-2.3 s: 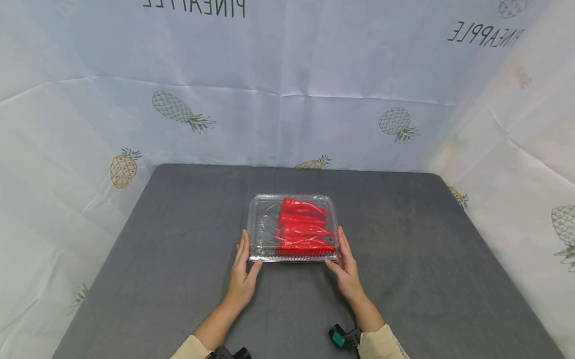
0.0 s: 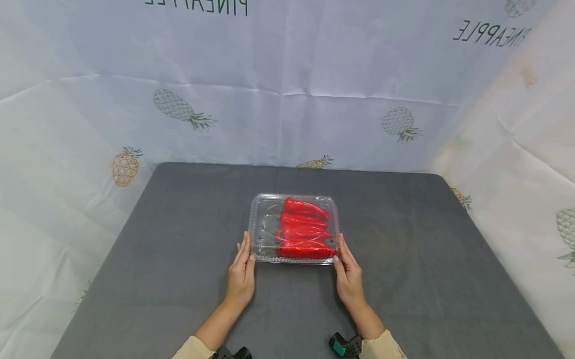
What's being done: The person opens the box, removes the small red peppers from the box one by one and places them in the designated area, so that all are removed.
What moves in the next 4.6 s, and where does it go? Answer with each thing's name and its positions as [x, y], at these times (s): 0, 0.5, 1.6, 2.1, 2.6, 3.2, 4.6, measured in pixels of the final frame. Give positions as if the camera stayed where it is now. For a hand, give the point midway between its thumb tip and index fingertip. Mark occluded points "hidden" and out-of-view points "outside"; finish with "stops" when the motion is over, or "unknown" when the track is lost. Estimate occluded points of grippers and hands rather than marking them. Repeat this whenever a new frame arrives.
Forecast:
clear plastic clamshell box: [294, 229] [295, 229] [296, 227] [295, 216] [294, 209] [290, 222] [292, 223]
left hand: [250, 248] [249, 250] [249, 245] [250, 186] [253, 177] [250, 187] [252, 238]
right hand: [338, 250] [339, 250] [339, 244] [351, 190] [333, 179] [323, 184] [303, 205]

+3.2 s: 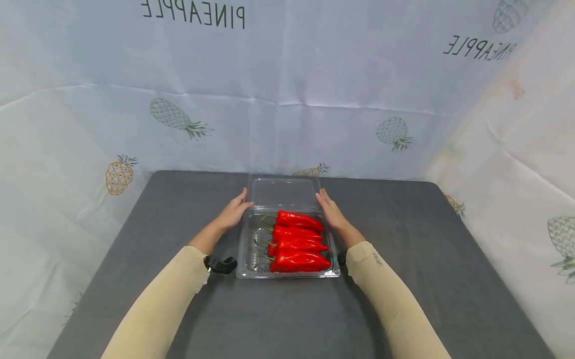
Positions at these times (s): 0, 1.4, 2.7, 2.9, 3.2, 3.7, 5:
red pepper: [298, 220] [298, 220] [289, 219] [290, 217] [298, 207] [312, 199] [341, 193]
left hand: [247, 195] [249, 247] stops
right hand: [319, 191] [300, 213] [291, 219] [292, 216] [299, 208] [314, 195] [345, 187]

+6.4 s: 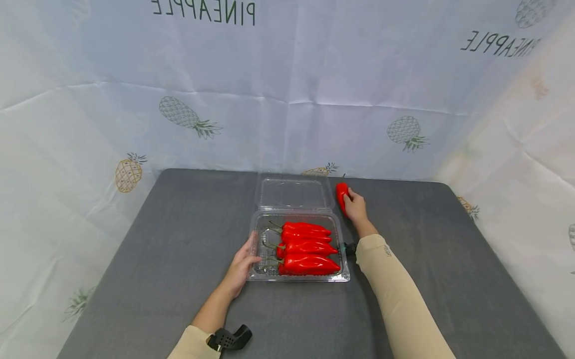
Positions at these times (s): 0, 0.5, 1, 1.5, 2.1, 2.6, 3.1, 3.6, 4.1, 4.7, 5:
right hand: [349, 191] [352, 191] [351, 181] [339, 184] [313, 212] [298, 228] [296, 235] [298, 235] [298, 236] [297, 232] [295, 222]

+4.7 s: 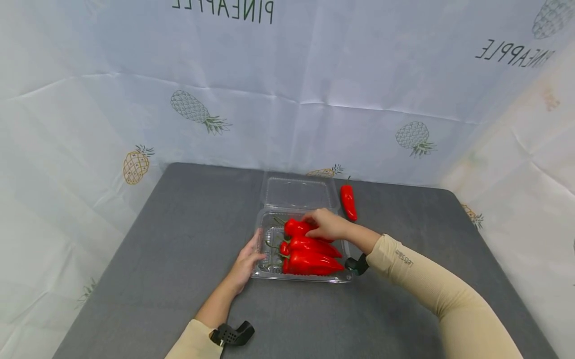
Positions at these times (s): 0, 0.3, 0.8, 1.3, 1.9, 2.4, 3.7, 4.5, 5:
red pepper: [304, 230] [306, 223] [311, 219] [329, 204] [351, 201] [366, 197] [369, 199] stops
right hand: [303, 231] [302, 221] [309, 215] [328, 200] [353, 195] [370, 189] [376, 196] stops

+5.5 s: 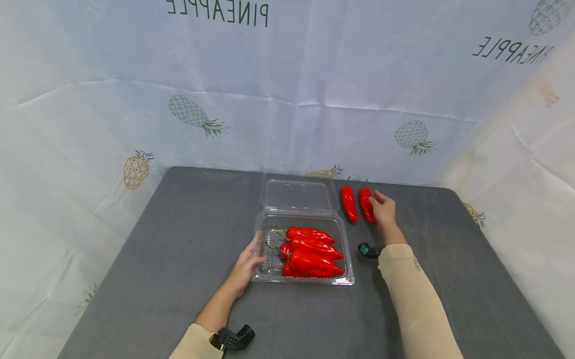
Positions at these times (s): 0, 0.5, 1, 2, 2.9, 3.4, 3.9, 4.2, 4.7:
red pepper: [314, 246] [314, 246] [314, 246] [314, 246] [314, 246] [310, 243] [309, 241] [308, 241] [314, 234]
right hand: [376, 194] [364, 188] [350, 195] [316, 219] [310, 236] [309, 243] [307, 243] [307, 243] [312, 233]

